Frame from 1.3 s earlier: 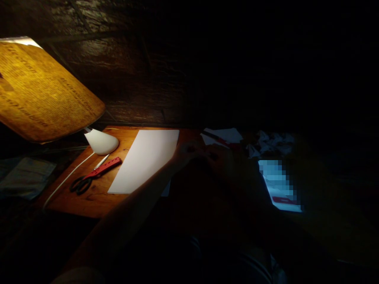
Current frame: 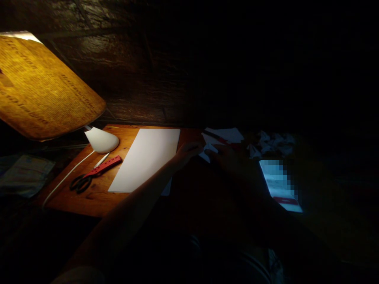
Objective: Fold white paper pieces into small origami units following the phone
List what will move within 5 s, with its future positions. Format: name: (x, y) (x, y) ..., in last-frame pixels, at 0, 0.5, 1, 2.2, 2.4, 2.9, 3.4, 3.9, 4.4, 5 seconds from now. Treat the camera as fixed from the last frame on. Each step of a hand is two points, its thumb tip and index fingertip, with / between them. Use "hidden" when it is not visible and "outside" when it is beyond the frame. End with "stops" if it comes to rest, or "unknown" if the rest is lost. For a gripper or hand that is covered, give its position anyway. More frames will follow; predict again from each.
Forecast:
left hand: (206, 149)/(199, 154) (207, 150)/(199, 154) (207, 152)/(199, 155) (205, 152)/(199, 155) (204, 151)/(198, 155) (203, 150)/(197, 154) (202, 151)/(204, 143) (206, 156)/(208, 150) (208, 150)/(205, 149) (205, 149)/(205, 146)
right hand: (202, 148)/(207, 156) (203, 148)/(208, 156) (202, 150)/(206, 155) (207, 150)/(210, 154) (205, 151)/(209, 156) (205, 152)/(204, 155) (210, 149)/(210, 152) (212, 146)/(212, 149) (207, 147)/(211, 152) (204, 150)/(205, 154)

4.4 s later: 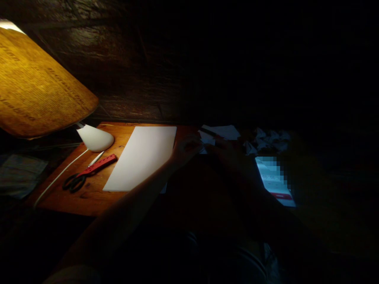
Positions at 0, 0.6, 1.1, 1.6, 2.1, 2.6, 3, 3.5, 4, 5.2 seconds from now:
left hand: (204, 147)/(202, 146) (201, 146)/(201, 143) (202, 147)/(202, 147) (198, 146)/(198, 147) (198, 147)/(197, 145) (197, 148)/(202, 146) (197, 146)/(201, 145) (200, 144)/(198, 150) (201, 145)/(198, 149) (203, 148)/(197, 153)
right hand: (203, 144)/(207, 149) (200, 148)/(202, 151) (203, 146)/(202, 152) (201, 148)/(201, 152) (200, 148)/(200, 152) (203, 147)/(200, 150) (199, 151)/(199, 151) (198, 150)/(199, 150) (201, 148)/(209, 153) (200, 144)/(207, 152)

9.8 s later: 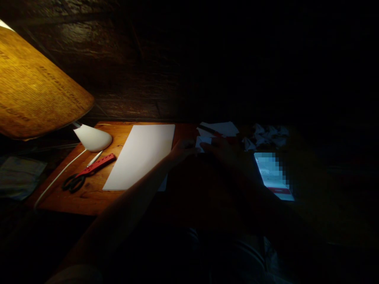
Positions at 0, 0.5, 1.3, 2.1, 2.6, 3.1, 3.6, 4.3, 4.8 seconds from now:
left hand: (201, 151)/(196, 153) (203, 152)/(197, 154) (199, 148)/(193, 150) (201, 152)/(198, 153) (201, 152)/(198, 152) (201, 147)/(200, 147) (200, 144)/(199, 146) stops
right hand: (199, 144)/(203, 148) (201, 145)/(204, 149) (198, 146)/(201, 150) (198, 145)/(202, 149) (199, 145)/(201, 147) (201, 144)/(204, 144) (198, 146)/(200, 149) (200, 146)/(201, 136) (202, 145)/(201, 137)

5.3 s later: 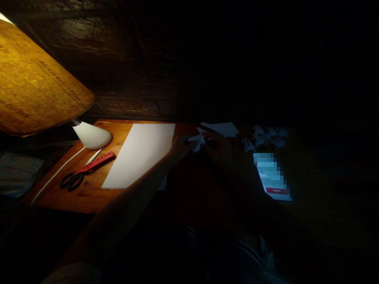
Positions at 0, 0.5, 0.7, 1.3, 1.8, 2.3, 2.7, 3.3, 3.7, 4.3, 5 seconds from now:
right hand: (202, 145)/(201, 135) (204, 144)/(204, 142) (203, 144)/(202, 143) (203, 143)/(205, 143) (202, 145)/(204, 146) (204, 147)/(202, 145) (205, 147)/(202, 146) (204, 146)/(203, 148) (206, 143)/(203, 142) stops

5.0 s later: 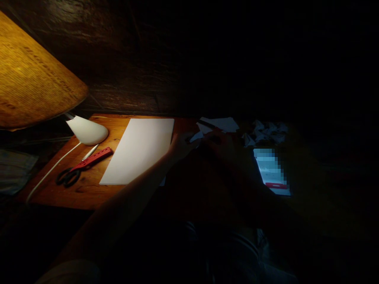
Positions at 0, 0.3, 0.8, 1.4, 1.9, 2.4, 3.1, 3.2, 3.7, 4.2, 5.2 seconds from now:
right hand: (201, 137)/(204, 140) (205, 138)/(206, 140) (209, 132)/(209, 137) (200, 139)/(202, 142) stops

